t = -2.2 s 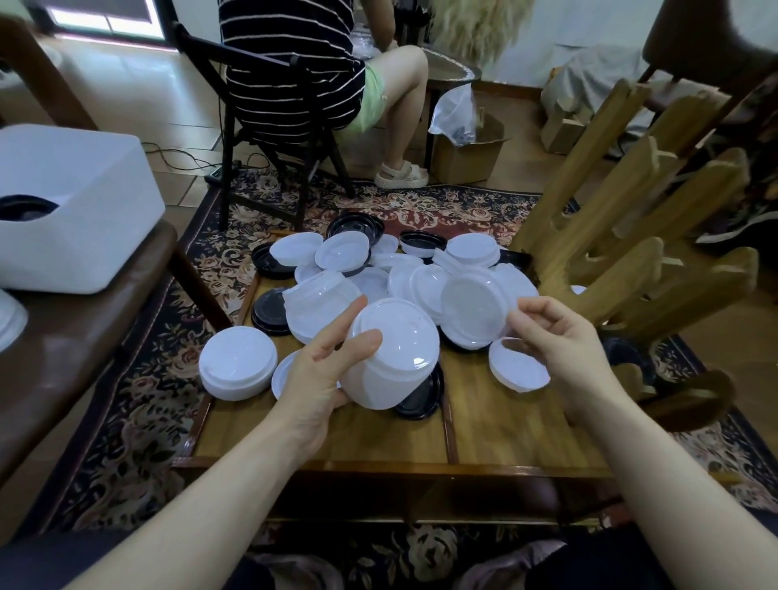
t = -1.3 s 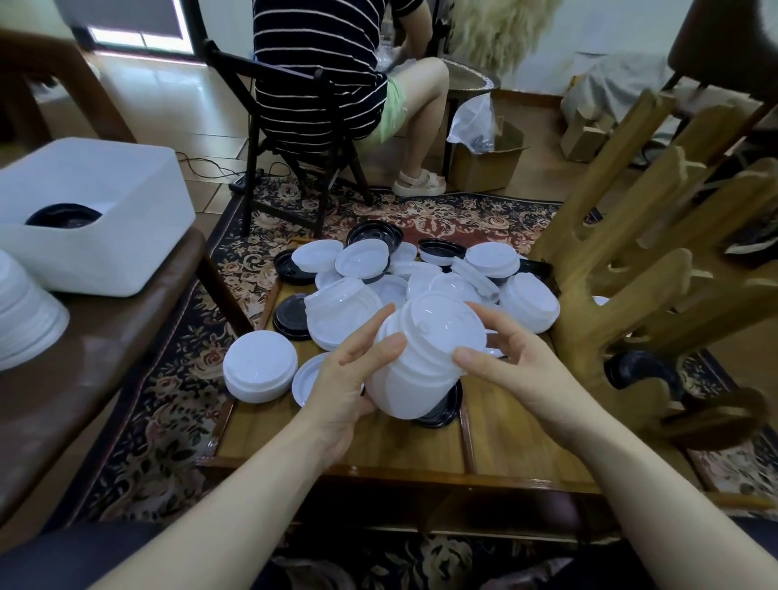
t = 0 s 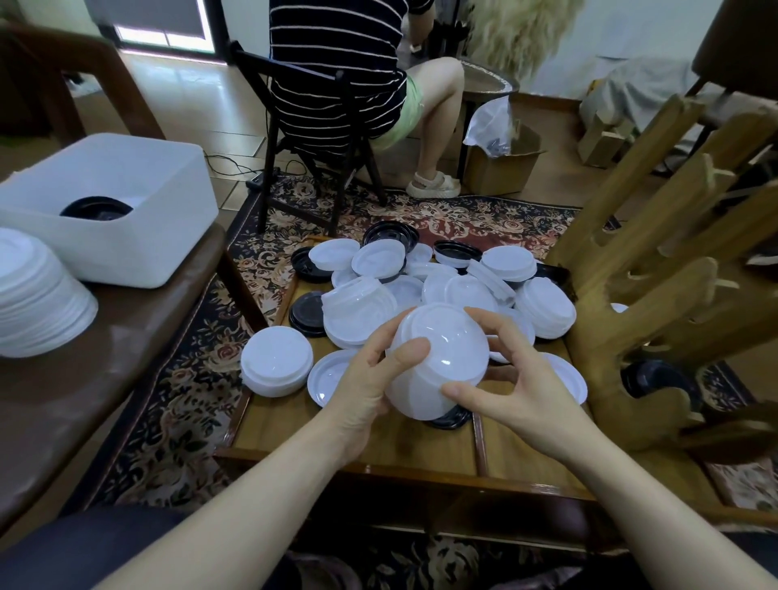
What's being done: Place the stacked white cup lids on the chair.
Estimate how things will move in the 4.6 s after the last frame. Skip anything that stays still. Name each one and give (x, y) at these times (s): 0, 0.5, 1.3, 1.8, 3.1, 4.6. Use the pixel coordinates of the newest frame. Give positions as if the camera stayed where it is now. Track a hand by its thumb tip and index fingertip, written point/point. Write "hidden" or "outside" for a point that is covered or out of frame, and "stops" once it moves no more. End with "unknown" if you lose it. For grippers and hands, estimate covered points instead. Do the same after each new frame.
stack of white cup lids: (433, 365) (441, 367) (429, 456) (439, 452) (445, 441) (431, 432)
white cup lid: (559, 378) (559, 378) (559, 378) (559, 378) (465, 398) (431, 406)
left hand: (430, 347)/(434, 312) (430, 347)/(435, 315) (411, 440)/(390, 389) (491, 485)/(416, 393) (487, 457)/(420, 365) (467, 455)/(409, 367)
right hand: (449, 389)/(459, 317) (470, 347)/(446, 326) (442, 426)/(427, 408) (515, 380)/(514, 369) (472, 442)/(476, 365) (450, 410)/(441, 380)

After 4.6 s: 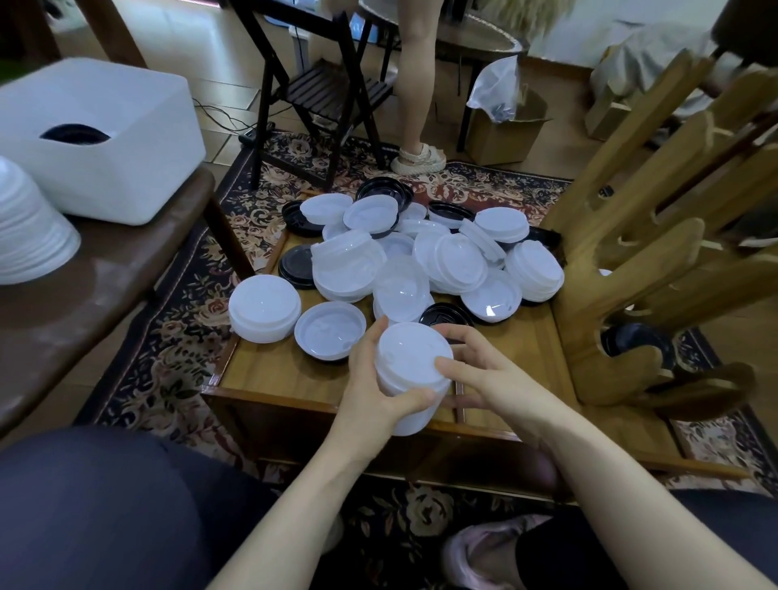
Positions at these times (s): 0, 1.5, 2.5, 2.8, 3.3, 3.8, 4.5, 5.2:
white cup lid: (402, 287) (428, 320) (429, 343) (423, 345) (424, 350) stops
left hand: (445, 396)/(395, 317) (447, 381)/(392, 304) (447, 383)/(396, 307) (448, 387)/(400, 318) (452, 400)/(403, 319) (446, 387)/(399, 314) (439, 388)/(397, 307) (425, 401)/(394, 312)
right hand: (432, 357)/(425, 330) (469, 325)/(473, 316) (437, 376)/(422, 293) (432, 374)/(406, 310) (427, 391)/(397, 320) (421, 387)/(403, 322) (427, 391)/(404, 325) (426, 392)/(403, 332)

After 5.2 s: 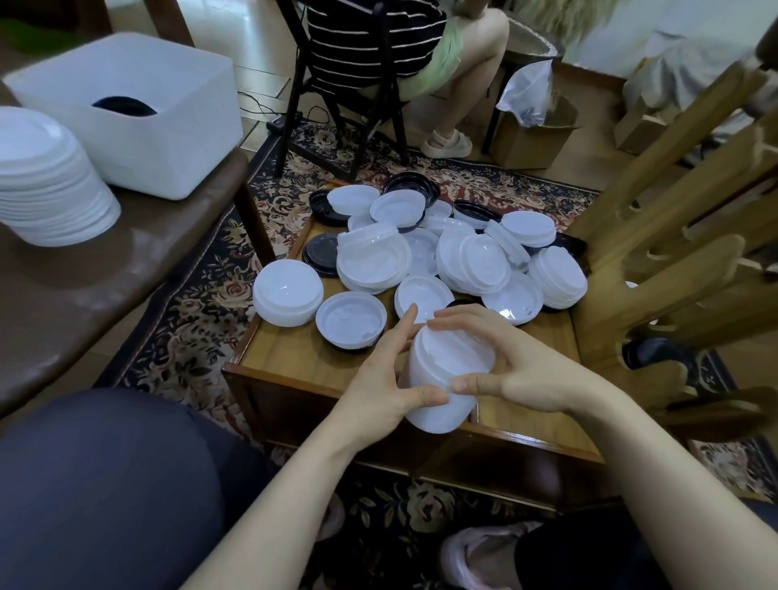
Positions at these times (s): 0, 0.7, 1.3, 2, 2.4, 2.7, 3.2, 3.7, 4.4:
stack of white cup lids: (442, 380) (428, 369) (427, 363) (429, 369) (427, 373) (428, 374) (432, 374) stops
white cup lid: (456, 347) (433, 339) hidden hidden hidden hidden hidden hidden hidden
white cup lid: (484, 262) (484, 262) (484, 262) (466, 317) (443, 336) (441, 340) (443, 340) (442, 340) hidden
left hand: (443, 396)/(418, 306) (456, 374)/(420, 297) (451, 370)/(425, 305) (460, 378)/(423, 304) (457, 385)/(421, 305) (455, 392)/(416, 306) (455, 394)/(419, 305) (458, 372)/(425, 302) (453, 374)/(428, 307)
right hand: (446, 387)/(427, 326) (438, 379)/(434, 315) (467, 284)/(482, 221) (469, 362)/(453, 270) (440, 368)/(415, 307) (448, 381)/(408, 324) (438, 382)/(407, 335) (440, 390)/(420, 306) (469, 304)/(456, 301)

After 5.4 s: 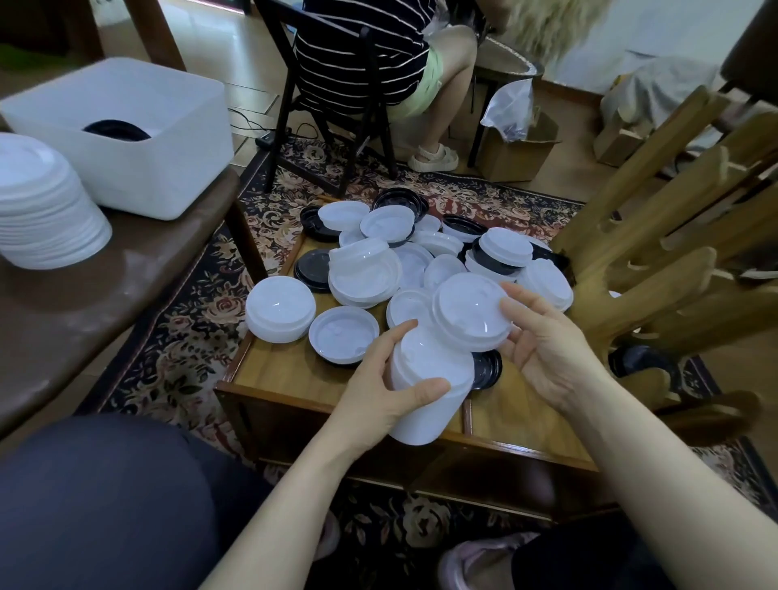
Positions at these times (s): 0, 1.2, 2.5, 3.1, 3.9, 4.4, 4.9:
white cup lid: (472, 311) (439, 353) hidden hidden hidden hidden hidden
white cup lid: (477, 297) (477, 297) (475, 294) (467, 305) (456, 338) (443, 346) (439, 351)
left hand: (448, 388)/(421, 323) (457, 415)/(417, 317) (447, 377)/(432, 324) (450, 380)/(417, 307) (448, 379)/(422, 314) (445, 371)/(418, 316) (435, 358)/(420, 315)
right hand: (496, 300)/(495, 284) (416, 386)/(422, 320) (492, 299)/(488, 304) (496, 324)/(490, 285) (468, 361)/(467, 297) (451, 373)/(442, 315) (441, 381)/(440, 318)

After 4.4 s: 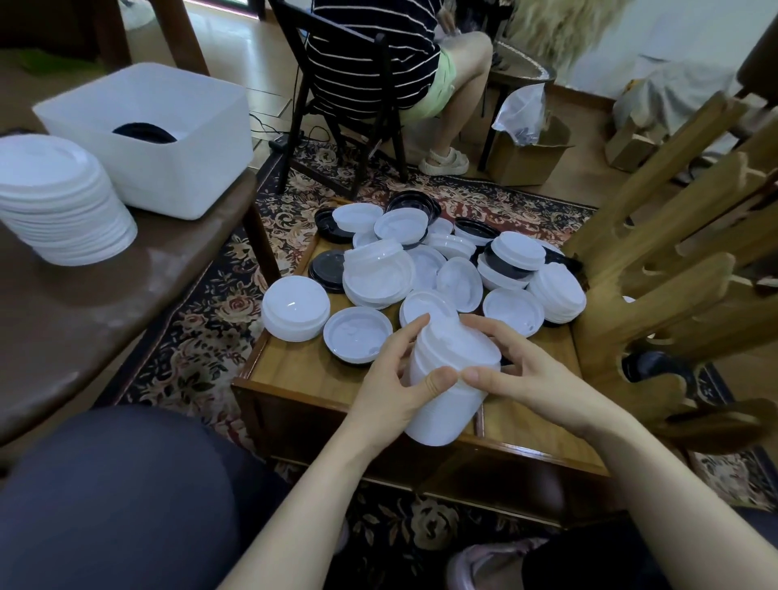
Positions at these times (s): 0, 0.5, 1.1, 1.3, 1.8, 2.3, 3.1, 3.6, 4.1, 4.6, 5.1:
white cup lid: (513, 311) (513, 311) (513, 311) (513, 311) (513, 311) (511, 312) (518, 303) (487, 343) (486, 344) (479, 350) (472, 351)
left hand: (461, 372)/(432, 317) (450, 359)/(434, 317) (446, 357)/(439, 317) (452, 361)/(441, 317) (471, 380)/(443, 316) (470, 379)/(443, 316) (473, 379)/(445, 316) (473, 381)/(439, 313) (476, 378)/(445, 312) (478, 393)/(442, 314) (474, 380)/(442, 313)
right hand: (467, 374)/(457, 316) (456, 381)/(455, 320) (471, 377)/(460, 320) (471, 376)/(460, 320) (524, 330)/(518, 316) (535, 347)/(535, 347) (539, 313)/(524, 290) (474, 355)/(479, 344) (457, 362)/(460, 311) (453, 371)/(450, 323) (479, 356)/(459, 328)

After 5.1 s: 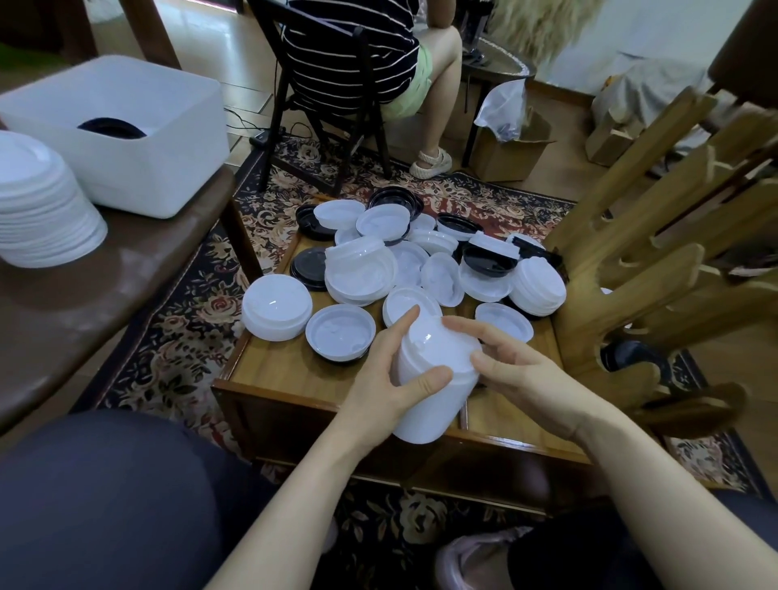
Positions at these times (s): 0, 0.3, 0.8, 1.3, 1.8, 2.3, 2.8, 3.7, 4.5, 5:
white cup lid: (504, 324) (504, 324) (501, 321) (489, 305) (460, 332) (454, 337) (450, 338) (445, 342) (442, 346) (448, 360)
left hand: (455, 374)/(423, 308) (448, 371)/(430, 308) (448, 371)/(432, 308) (450, 374)/(423, 303) (452, 372)/(423, 303) (452, 371)/(421, 299) (453, 374)/(422, 301) (433, 353)/(419, 302) (434, 348)/(415, 309) (425, 356)/(410, 314)
right hand: (460, 350)/(441, 323) (498, 322)/(492, 300) (520, 322)/(514, 323) (512, 314)/(516, 288) (465, 380)/(469, 322) (460, 362)/(459, 316) (449, 347)/(452, 300) (446, 378)/(446, 314) (456, 349)/(453, 320) (473, 375)/(464, 336)

